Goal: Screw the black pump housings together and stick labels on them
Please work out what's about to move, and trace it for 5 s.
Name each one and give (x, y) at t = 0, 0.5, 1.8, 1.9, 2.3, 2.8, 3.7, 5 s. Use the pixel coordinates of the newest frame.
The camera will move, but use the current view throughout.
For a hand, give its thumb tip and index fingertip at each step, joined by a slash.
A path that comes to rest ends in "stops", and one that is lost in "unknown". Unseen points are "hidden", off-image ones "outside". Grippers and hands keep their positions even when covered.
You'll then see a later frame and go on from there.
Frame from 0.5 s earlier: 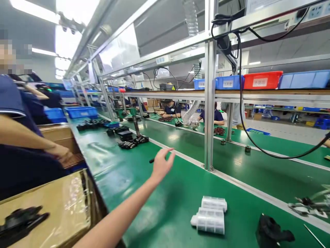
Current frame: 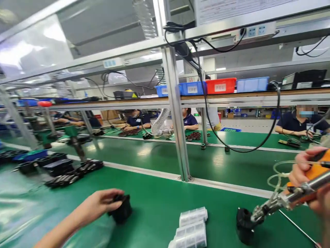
orange electric screwdriver: hidden (274, 153) (288, 155) (279, 154) (287, 156) outside (300, 163) (326, 158)
black pump housing: (120, 208) hidden (247, 232) (248, 232) (247, 229) (259, 240) (262, 243) (248, 228)

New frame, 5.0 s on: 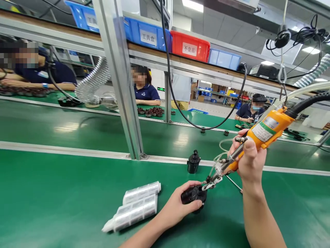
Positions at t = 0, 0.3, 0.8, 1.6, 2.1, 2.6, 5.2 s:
orange electric screwdriver: (262, 135) (256, 134) (236, 131) (286, 140) (247, 137) (223, 144) (242, 136)
black pump housing: (195, 197) (195, 196) (195, 195) (198, 200) (199, 200) (201, 201) (193, 207)
left hand: (202, 204)/(201, 187) (202, 202)/(201, 188) (204, 203)/(202, 190) (205, 215)/(204, 189) (207, 213)/(206, 191) (208, 213)/(210, 189) (196, 207)/(197, 192)
right hand: (243, 138)/(241, 136) (242, 140)/(240, 136) (219, 140)/(224, 140) (275, 149)/(257, 140) (241, 144)/(233, 137) (199, 157)/(208, 152) (219, 141)/(223, 143)

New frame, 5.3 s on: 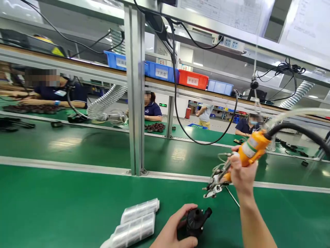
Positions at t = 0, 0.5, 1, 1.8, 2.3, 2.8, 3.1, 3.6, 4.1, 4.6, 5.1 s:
orange electric screwdriver: (247, 152) (225, 159) (194, 163) (299, 162) (257, 150) (249, 158) stops
black pump housing: (192, 225) (193, 219) (194, 220) (189, 212) (184, 215) (184, 215) (184, 215) (184, 215) (184, 215) (184, 215) (185, 211)
rolled sheet of silver labels: (135, 225) (135, 225) (135, 225) (135, 225) (135, 225) (133, 238) (144, 210) (145, 202) (146, 202) (147, 204) (151, 205)
left hand: (196, 241)/(196, 208) (201, 241)/(201, 209) (204, 240)/(205, 212) (187, 227)/(194, 195) (124, 210)/(124, 213) outside/(119, 246) (146, 201)/(133, 210) (155, 203)/(152, 179) (151, 188)/(149, 193) (152, 186)/(150, 190) (148, 183)/(151, 180)
right hand: (230, 153)/(235, 153) (242, 169)/(231, 157) (208, 173)/(211, 164) (320, 162)/(278, 152) (257, 148)/(254, 151) (244, 159)/(253, 157) (157, 218)/(159, 194) (163, 194)/(163, 186) (165, 185)/(163, 187) (164, 190)/(160, 194) (164, 189)/(160, 176)

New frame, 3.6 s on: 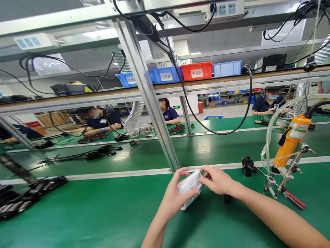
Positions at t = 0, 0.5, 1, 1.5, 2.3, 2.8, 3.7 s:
black pump housing: (227, 198) (227, 198) (227, 198) (227, 194) (226, 189) stops
rolled sheet of silver labels: (190, 189) (191, 188) (192, 190) (195, 191) (194, 195) stops
small silver label: hidden hidden hidden hidden (236, 184) (229, 196) (229, 194)
small silver label: hidden hidden hidden hidden (238, 166) (229, 173) (230, 174)
left hand: (198, 189)/(189, 171) (190, 178)/(190, 182) (191, 176)/(190, 179) (187, 175)/(189, 171) (222, 188)/(220, 177) (221, 189)/(221, 175) (222, 190)/(223, 176)
right hand: (201, 181)/(200, 175) (201, 174)/(200, 176) (202, 178)/(199, 182) (202, 177)/(195, 168) (239, 179)/(240, 170) (229, 189)/(232, 176) (229, 186)/(232, 177)

